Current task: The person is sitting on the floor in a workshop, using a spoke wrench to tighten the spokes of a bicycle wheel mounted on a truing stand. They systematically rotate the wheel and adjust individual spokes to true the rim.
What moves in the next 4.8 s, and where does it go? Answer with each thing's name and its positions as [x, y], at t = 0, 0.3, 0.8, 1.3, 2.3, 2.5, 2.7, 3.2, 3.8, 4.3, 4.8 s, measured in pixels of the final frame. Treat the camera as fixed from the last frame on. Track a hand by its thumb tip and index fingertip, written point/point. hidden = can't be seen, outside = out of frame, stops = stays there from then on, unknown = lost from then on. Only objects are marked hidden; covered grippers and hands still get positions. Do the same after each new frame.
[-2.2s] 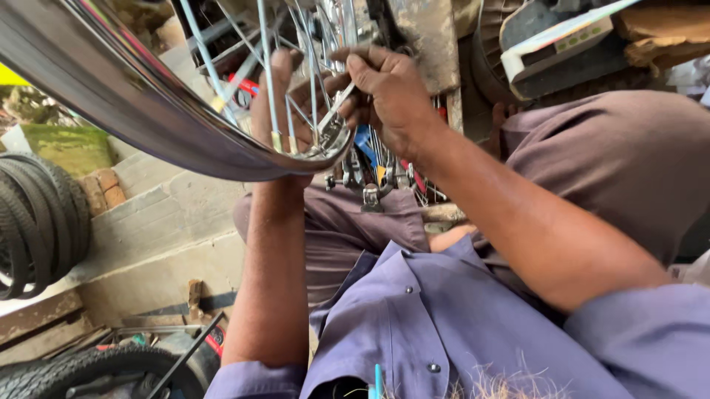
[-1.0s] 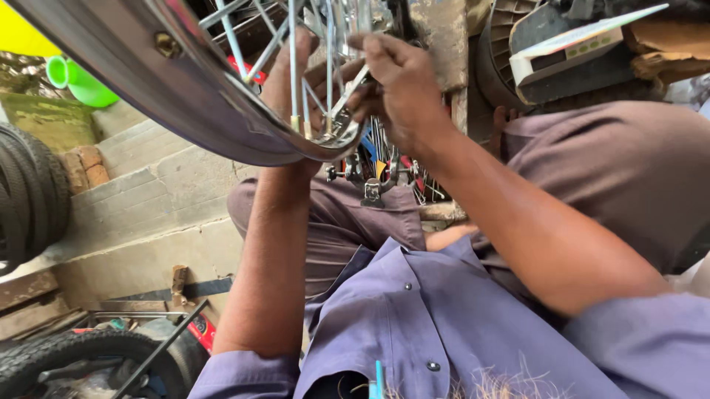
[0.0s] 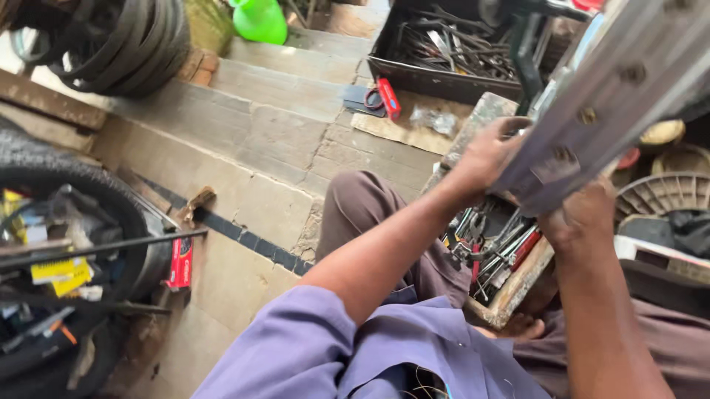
chrome spoked wheel: [616, 100] [591, 102] [569, 120] [544, 137] [545, 139] [549, 132] [553, 131] [552, 134] [459, 116] [464, 113] [467, 103]
small metal spoke wrench: hidden hidden hidden hidden hidden hidden hidden hidden [544, 213] [502, 198] [562, 194]
left hand: [533, 133]/[532, 122] [541, 130]/[539, 150] [541, 132]/[541, 157] [542, 134]/[535, 148] [529, 132]/[538, 159] [523, 134]/[533, 153] [521, 134]/[534, 153] [511, 139]/[523, 153] [493, 154]/[496, 156] [500, 142]/[510, 167] [492, 138]/[501, 147]
right hand: [575, 156]/[565, 143] [601, 181]/[585, 184] [570, 194]/[558, 195] [536, 201]/[531, 202] [564, 183]/[551, 188] [565, 191]/[556, 193] [548, 196]/[547, 196] [554, 168]/[552, 158] [546, 205]/[543, 196] [530, 195]/[530, 182] [582, 187]/[583, 178]

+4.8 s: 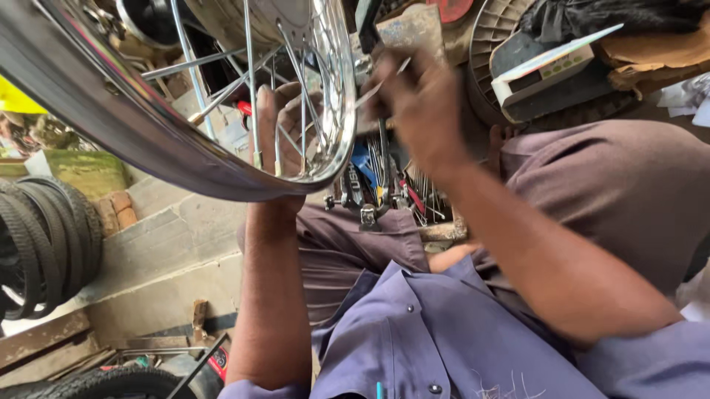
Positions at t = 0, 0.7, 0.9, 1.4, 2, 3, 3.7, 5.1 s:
chrome spoked wheel: [211, 89] [209, 103] [206, 103] [211, 106] [216, 110] [225, 115] [221, 113] [236, 121]
small metal spoke wrench: [377, 86] [333, 130] [337, 120] [348, 128] [347, 125] [325, 145] [372, 93] hidden
left hand: [260, 99]/[298, 91] [259, 98]/[303, 94] [259, 98]/[306, 94] [257, 99]/[306, 101] [262, 104]/[300, 95] [278, 106]/[292, 84] [271, 97]/[305, 93] [277, 96]/[316, 99]
right hand: [384, 66]/[380, 56] [335, 112]/[332, 111] [344, 102]/[339, 98] [356, 105]/[347, 103] [341, 113]/[340, 112] [328, 131]/[324, 126] [378, 73]/[373, 77] [328, 135]/[330, 124]

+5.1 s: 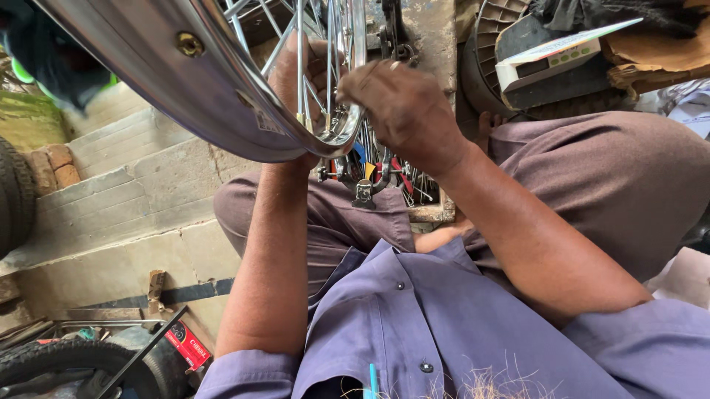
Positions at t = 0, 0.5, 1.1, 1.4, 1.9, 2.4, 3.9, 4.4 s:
chrome spoked wheel: [238, 67] [251, 68] [274, 62] [292, 54] [291, 53] [285, 55] [263, 54] [239, 52]
small metal spoke wrench: hidden [359, 76] [416, 24] [412, 30] [405, 34] [404, 35] [403, 34] [376, 65]
left hand: [291, 42]/[330, 54] [294, 44]/[326, 58] [206, 88]/[214, 98] [329, 145]/[319, 120] [330, 129]/[320, 118] [325, 131]/[323, 119] [163, 86]/[194, 85] [317, 53]/[333, 52]
right hand: [346, 95]/[348, 83] [373, 43]/[366, 41] [427, 19]/[433, 7] [417, 28]/[420, 23] [414, 31]/[418, 24] [412, 32]/[418, 26] [411, 28]/[414, 22] [391, 43]/[383, 23]

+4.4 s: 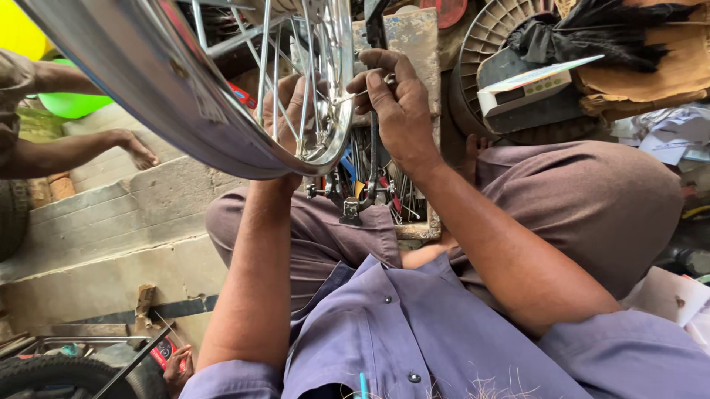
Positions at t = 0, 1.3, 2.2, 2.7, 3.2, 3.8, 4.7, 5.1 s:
chrome spoked wheel: [227, 78] [327, 70] [327, 70] [180, 38] [191, 68] [193, 52] [193, 55] [190, 62]
small metal spoke wrench: [357, 93] hidden [342, 106] [335, 89] [333, 117] [333, 143] [346, 114] [333, 120]
left hand: [301, 81]/[316, 80] [303, 289]/[300, 292] [254, 291]/[251, 293] [278, 166]/[288, 162] [271, 176]/[283, 175] [278, 167]/[285, 152] [264, 176]/[276, 175] [269, 173]/[278, 169]
right hand: [371, 73]/[363, 55] [348, 68]/[338, 62] [344, 85]/[337, 81] [334, 73]/[330, 69] [346, 103]/[337, 95] [330, 144]/[328, 122] [353, 99]/[351, 95] [321, 115]/[322, 107]

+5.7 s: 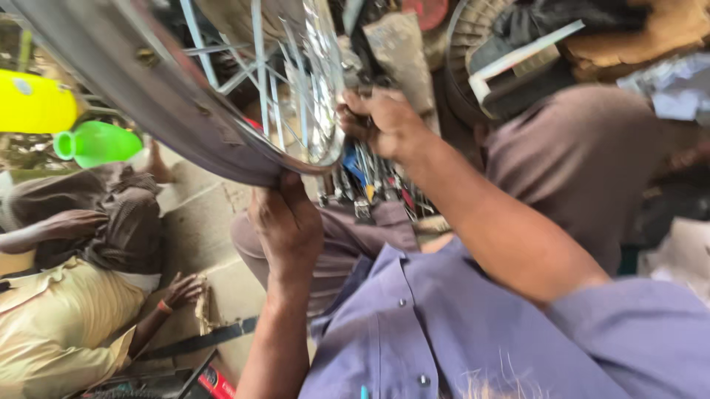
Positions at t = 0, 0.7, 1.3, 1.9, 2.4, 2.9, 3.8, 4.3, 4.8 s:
chrome spoked wheel: [211, 78] [216, 87] [232, 93] [229, 91] [222, 95] [241, 99] [289, 91] [311, 74] [326, 63]
small metal spoke wrench: hidden hidden [321, 158] [369, 118] [336, 143] hidden hidden [378, 70] [380, 74]
left hand: [287, 170]/[296, 167] [296, 169]/[305, 169] [208, 129]/[198, 108] [222, 144]/[247, 148] [217, 150]/[239, 151] [283, 163]/[298, 169] [155, 94]/[140, 88] unknown
right hand: [354, 89]/[350, 91] [338, 142]/[334, 138] [336, 142]/[346, 133] [386, 127]/[385, 121] [343, 147]/[340, 132] [340, 107]/[342, 92] [420, 48]/[407, 77] [385, 73]/[381, 67] [383, 71]/[387, 71]

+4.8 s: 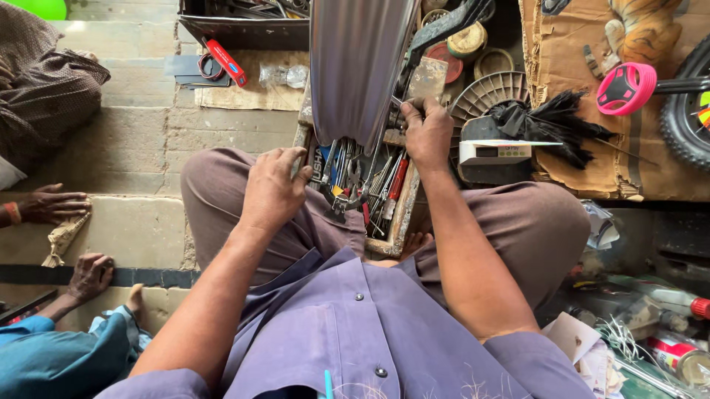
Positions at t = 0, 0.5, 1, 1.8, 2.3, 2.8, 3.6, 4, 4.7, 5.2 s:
chrome spoked wheel: [357, 67] [357, 66] [356, 66] [353, 70] [350, 70] [347, 83] [289, 52] [280, 42] [266, 25] [266, 14]
small metal spoke wrench: [399, 103] [399, 101] [399, 99] [398, 97] [398, 96] [393, 100] [385, 110] [373, 125] [363, 105] [381, 123]
small flat marking piece: [296, 167] [301, 156] [306, 158] [307, 164] [307, 164] [277, 147] hidden hidden hidden hidden
left hand: [309, 170]/[302, 151] [322, 153]/[315, 133] [333, 150]/[324, 133] [340, 149]/[332, 133] [339, 148]/[334, 133] [319, 119]/[316, 124] [330, 98]/[337, 84] [325, 77]/[348, 76] [322, 68]/[342, 62] [314, 67]/[336, 61]
right hand: [404, 102]/[406, 104] [403, 101]/[403, 106] [403, 100]/[404, 106] [402, 100]/[403, 106] [402, 98]/[403, 103] [400, 101]/[404, 105] [398, 107]/[398, 107] [387, 117]/[381, 110] [372, 94]/[363, 88] [389, 120]/[385, 109]

